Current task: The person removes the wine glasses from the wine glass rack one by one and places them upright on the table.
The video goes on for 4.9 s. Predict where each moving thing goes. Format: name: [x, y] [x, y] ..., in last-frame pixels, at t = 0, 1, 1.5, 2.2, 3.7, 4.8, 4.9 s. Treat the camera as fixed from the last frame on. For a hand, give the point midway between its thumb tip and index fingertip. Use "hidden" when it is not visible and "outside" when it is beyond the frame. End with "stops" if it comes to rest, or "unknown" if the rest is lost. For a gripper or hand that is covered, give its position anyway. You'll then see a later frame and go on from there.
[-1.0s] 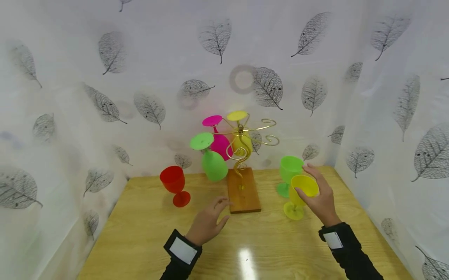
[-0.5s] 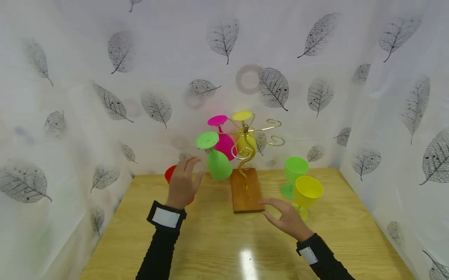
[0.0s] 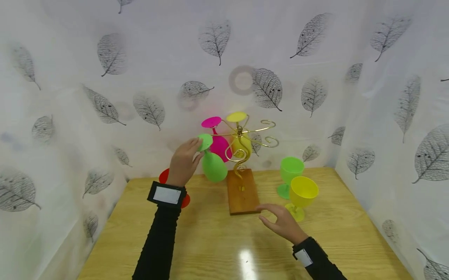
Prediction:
green plastic wine glass: [212, 161] [217, 160] [225, 162] [224, 179] [239, 228] [248, 228] [247, 229]
left hand: [202, 147] [202, 140] [216, 141] [215, 162] [225, 202] [246, 225] [247, 226]
right hand: [257, 214] [263, 217] [266, 217] [263, 219] [241, 234] [248, 225] [246, 226]

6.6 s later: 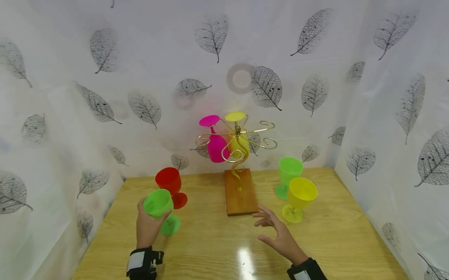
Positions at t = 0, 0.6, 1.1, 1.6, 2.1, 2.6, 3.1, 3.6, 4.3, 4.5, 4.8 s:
left hand: [158, 204] [158, 203] [199, 185] [200, 126] [215, 122] [214, 127] [217, 123] [221, 121] stops
right hand: [258, 221] [259, 220] [265, 209] [266, 212] [270, 215] [272, 215] [273, 215] [275, 217] stops

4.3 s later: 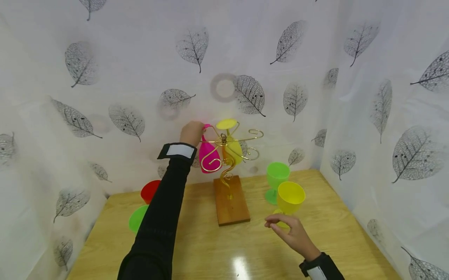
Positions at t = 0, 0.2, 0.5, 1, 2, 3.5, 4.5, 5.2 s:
pink plastic wine glass: [208, 152] [208, 152] [213, 149] [217, 149] [188, 158] [236, 222] [247, 227] [244, 234]
left hand: [204, 130] [204, 128] [205, 128] [208, 126] [175, 131] [216, 203] [240, 226] [246, 230]
right hand: [269, 223] [268, 223] [268, 222] [270, 223] [267, 225] [247, 227] [245, 225] [244, 229]

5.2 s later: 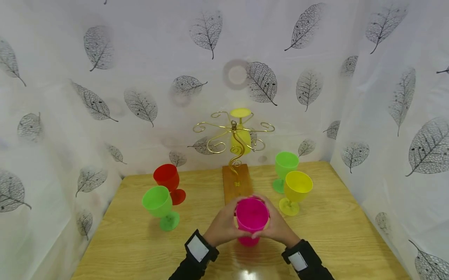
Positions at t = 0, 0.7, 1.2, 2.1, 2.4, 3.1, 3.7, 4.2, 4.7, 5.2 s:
pink plastic wine glass: [251, 220] [283, 218] [311, 221] [314, 220] [310, 225] stops
yellow plastic wine glass: [241, 135] [241, 135] [241, 135] [241, 135] [241, 135] [241, 135] [241, 135] [239, 137] [245, 138] [251, 137]
left hand: [253, 217] [252, 221] [244, 224] [240, 227] [240, 227] [235, 220] [230, 204] [234, 194] [232, 199] [232, 200]
right hand: [251, 215] [285, 210] [315, 210] [320, 209] [323, 206] [275, 160] [244, 116] [241, 118] [249, 116] [257, 115]

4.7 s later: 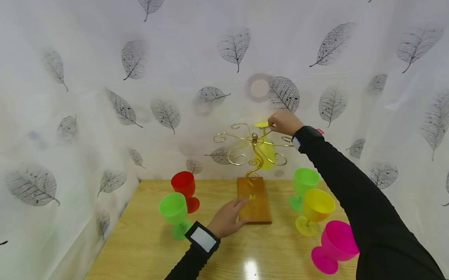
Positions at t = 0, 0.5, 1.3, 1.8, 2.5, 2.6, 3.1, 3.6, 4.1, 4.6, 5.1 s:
yellow plastic wine glass: [265, 149] [271, 149] [257, 141] [276, 145] [296, 162] [297, 162] [282, 197] [271, 217] [267, 218] [249, 234] [248, 227]
left hand: [250, 211] [250, 212] [247, 212] [246, 220] [247, 219] [248, 219] [248, 217] [250, 210] [253, 207] [249, 203] [252, 217]
right hand: [270, 128] [278, 127] [266, 119] [287, 122] [307, 139] [307, 140] [310, 166] [288, 182] [283, 182] [261, 195] [258, 200]

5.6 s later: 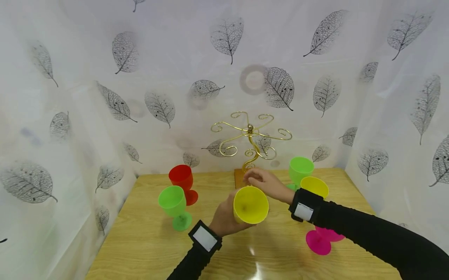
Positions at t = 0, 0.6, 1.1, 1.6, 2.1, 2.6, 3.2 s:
yellow plastic wine glass: [250, 207] [242, 204] [244, 206] [247, 211] [243, 216] [219, 217] [183, 229]
left hand: [250, 208] [245, 205] [245, 207] [248, 212] [245, 209] [219, 209] [183, 222]
right hand: [245, 180] [244, 181] [252, 194] [252, 204] [247, 208] [250, 206] [250, 205]

